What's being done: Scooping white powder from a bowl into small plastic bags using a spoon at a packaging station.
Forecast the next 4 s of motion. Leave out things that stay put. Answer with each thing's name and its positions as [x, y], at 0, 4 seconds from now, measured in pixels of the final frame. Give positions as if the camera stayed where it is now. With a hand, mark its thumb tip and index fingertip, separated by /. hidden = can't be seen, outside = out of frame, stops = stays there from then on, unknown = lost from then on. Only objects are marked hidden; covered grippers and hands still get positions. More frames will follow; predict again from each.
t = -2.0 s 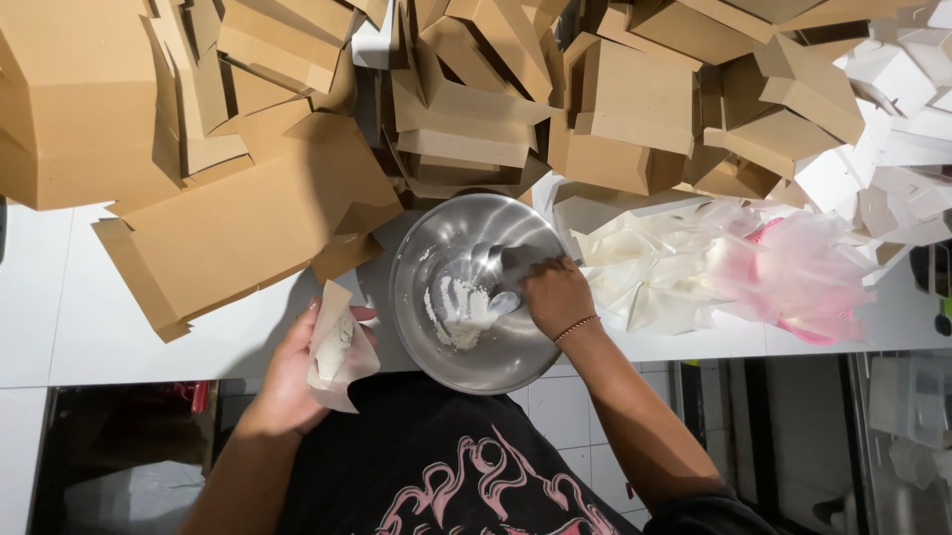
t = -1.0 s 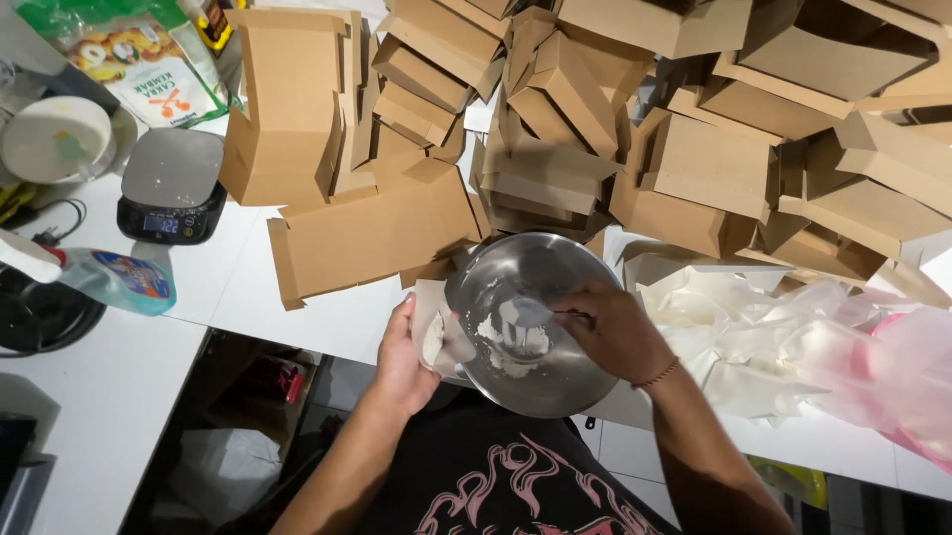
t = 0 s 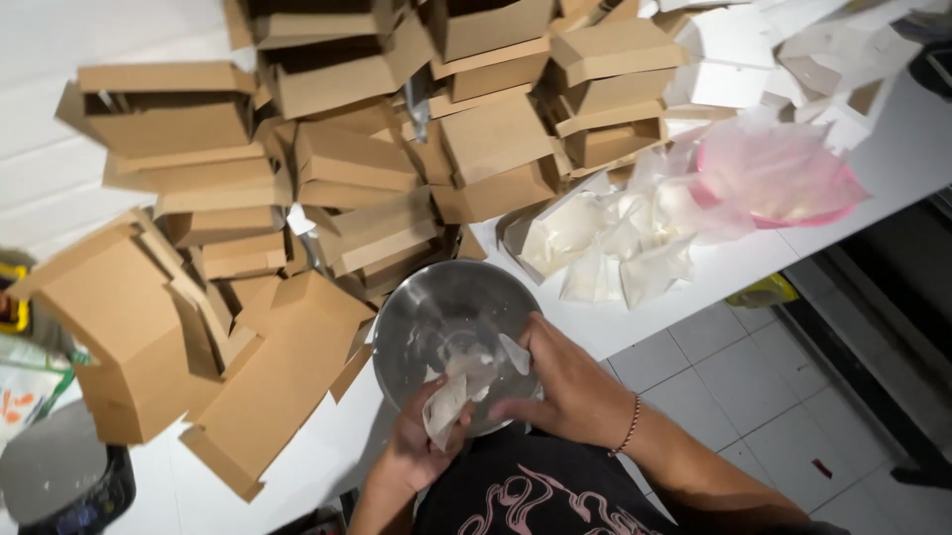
clear plastic spoon: [516, 352] [600, 197]
left hand: [443, 376]/[468, 388] [361, 522]/[366, 521]
right hand: [488, 416]/[519, 366] [595, 211]/[600, 192]

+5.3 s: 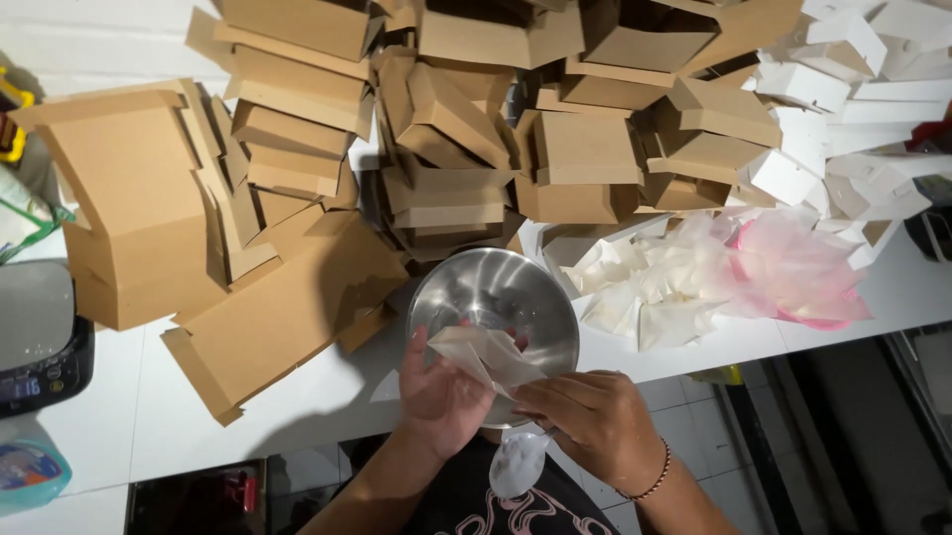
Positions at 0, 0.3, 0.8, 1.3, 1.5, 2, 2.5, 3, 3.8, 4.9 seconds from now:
clear plastic spoon: [521, 453] [475, 464] [471, 462] [483, 459] [505, 471] [506, 330] [469, 331] [488, 330] [487, 325] [485, 332]
small translucent plastic bag: [488, 361] [448, 359] [467, 356] [467, 356] [476, 357] [386, 367] [389, 413] [358, 430] [372, 409] [358, 433]
left hand: [420, 329]/[465, 321] [385, 308]/[425, 299] [401, 313]/[427, 300] [417, 322]/[451, 315] [424, 317]/[443, 321] [326, 339]/[353, 334] [331, 389]/[340, 380] [288, 424]/[298, 406] [316, 391]/[326, 379] [294, 419]/[305, 403]
right hand: [519, 410]/[516, 395] [479, 427]/[473, 402] [495, 398]/[477, 401] [518, 445]/[487, 369] [506, 440]/[505, 369] [542, 336]/[531, 332] [483, 326]/[471, 330] [494, 323]/[495, 324] [498, 314]/[490, 317] [487, 313]/[473, 314]

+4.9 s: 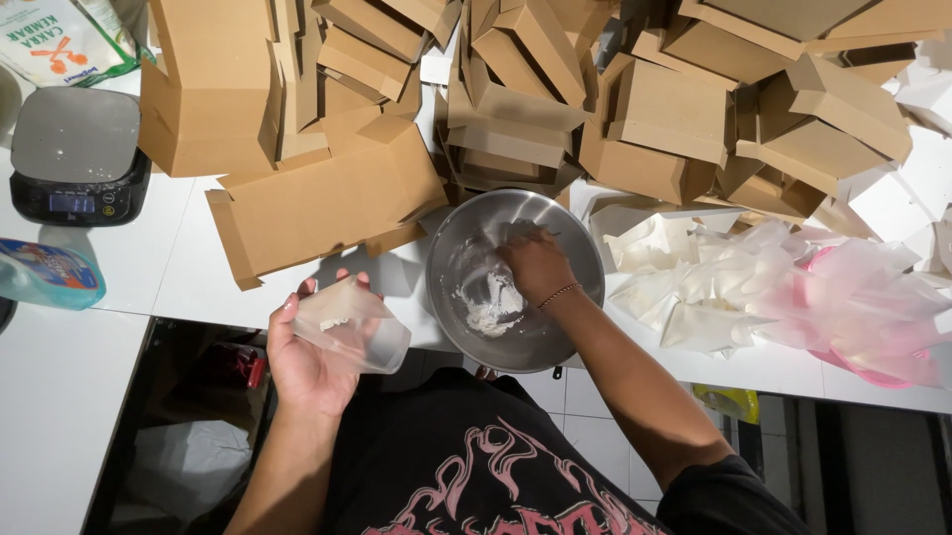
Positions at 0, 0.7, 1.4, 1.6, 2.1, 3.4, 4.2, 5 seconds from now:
clear plastic spoon: [503, 276] [514, 277] [524, 284] [525, 297] [516, 314] [540, 284] [713, 275] [618, 263]
small translucent plastic bag: [351, 324] [359, 291] [367, 280] [369, 278] [381, 285] [482, 306] [704, 258] hidden
left hand: [295, 290]/[309, 280] [315, 258]/[328, 249] [324, 243]/[336, 234] [327, 240]/[338, 230] [331, 239]/[356, 233] [438, 260]/[477, 266] [535, 266]/[578, 268] [397, 307]/[416, 287]
right hand: [510, 258]/[497, 256] [551, 276]/[548, 282] [560, 284]/[549, 281] [555, 295]/[551, 297] [541, 319]/[539, 326] [495, 364]/[566, 259] [745, 282]/[733, 266] [637, 264]/[640, 250]

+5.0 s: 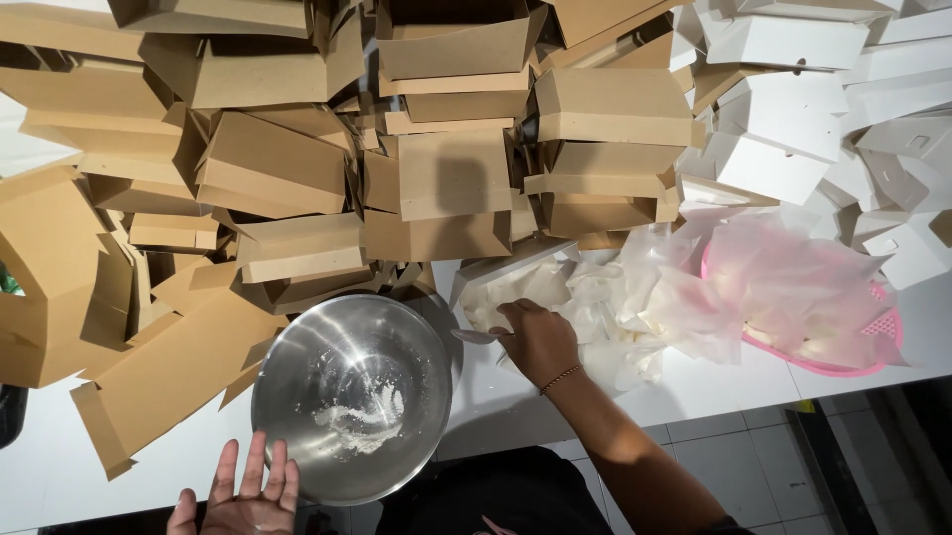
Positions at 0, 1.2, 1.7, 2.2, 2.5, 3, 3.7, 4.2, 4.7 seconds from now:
clear plastic spoon: [479, 336] hidden hidden hidden hidden outside [383, 400] [360, 377] [364, 378]
small translucent plastic bag: hidden hidden hidden [463, 413] [413, 415] [412, 436] [196, 439] outside outside
right hand: [498, 330]/[499, 314] [522, 315]/[518, 320] unknown

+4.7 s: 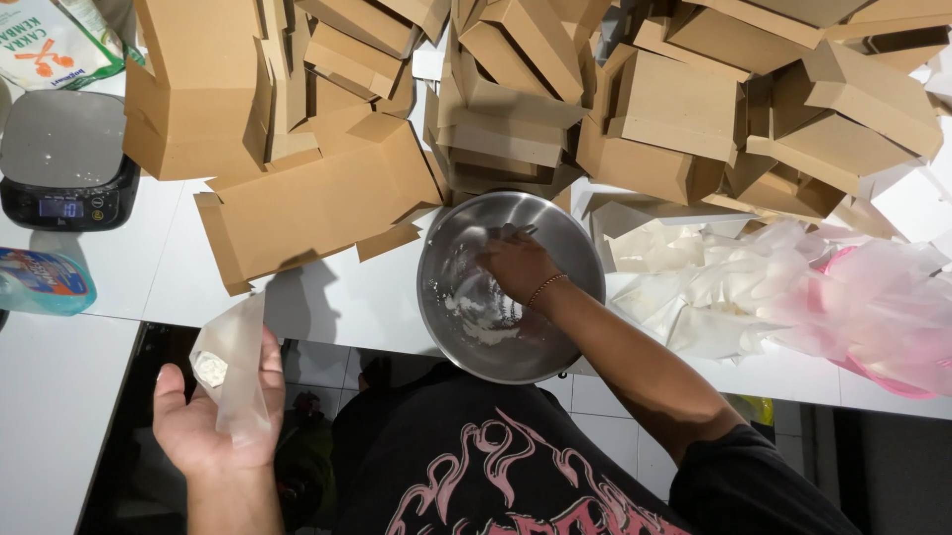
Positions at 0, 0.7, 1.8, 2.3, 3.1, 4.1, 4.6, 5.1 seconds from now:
clear plastic spoon: [497, 279] [498, 303] [496, 299] [507, 321] [523, 300] [619, 430] [691, 321] [622, 274]
small translucent plastic bag: [235, 369] [255, 357] [381, 315] [448, 308] [472, 310] [574, 355] [666, 299] [601, 265]
left hand: [170, 367]/[211, 326] [196, 354]/[233, 320] [323, 299]/[372, 280] [397, 282]/[423, 268] [404, 283]/[445, 272] [452, 303]/[467, 309] [397, 290]/[415, 292] [385, 297]/[401, 296]
right hand: [503, 268]/[477, 263] [517, 282]/[502, 279] [515, 301]/[510, 298] [550, 331]/[535, 329] [536, 338]/[557, 294] [640, 359]/[626, 356] [722, 330]/[696, 317] [634, 287]/[628, 273]

